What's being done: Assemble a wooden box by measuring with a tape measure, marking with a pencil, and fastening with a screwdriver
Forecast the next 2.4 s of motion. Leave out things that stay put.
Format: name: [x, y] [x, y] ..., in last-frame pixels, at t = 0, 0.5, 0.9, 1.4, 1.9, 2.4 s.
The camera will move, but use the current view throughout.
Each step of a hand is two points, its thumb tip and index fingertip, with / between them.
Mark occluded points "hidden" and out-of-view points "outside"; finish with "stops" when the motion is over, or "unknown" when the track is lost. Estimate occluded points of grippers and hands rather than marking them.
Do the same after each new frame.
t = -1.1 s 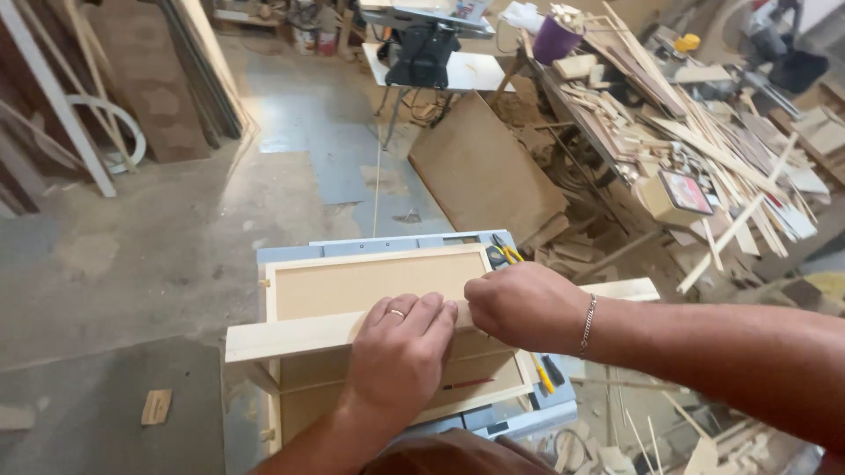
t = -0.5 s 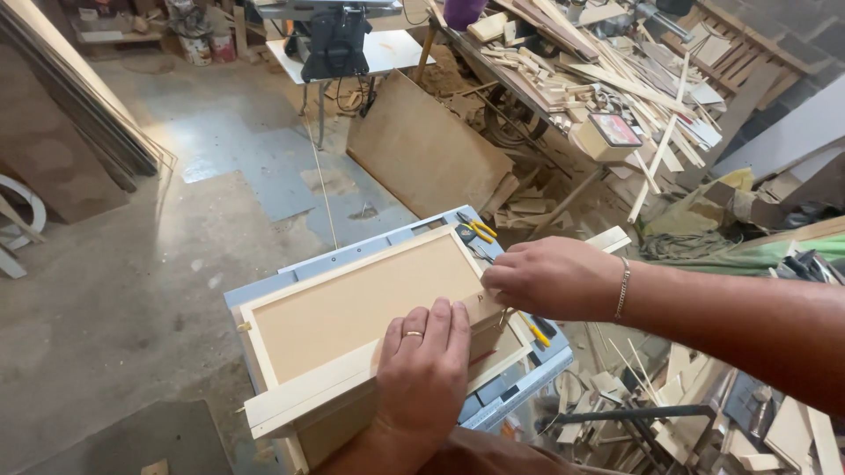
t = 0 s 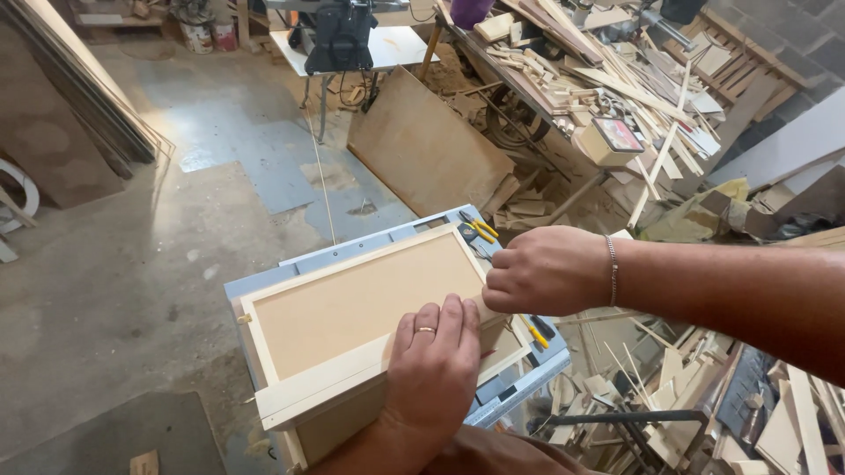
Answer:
left hand: [495, 333]/[468, 301] [469, 323]/[466, 301] stops

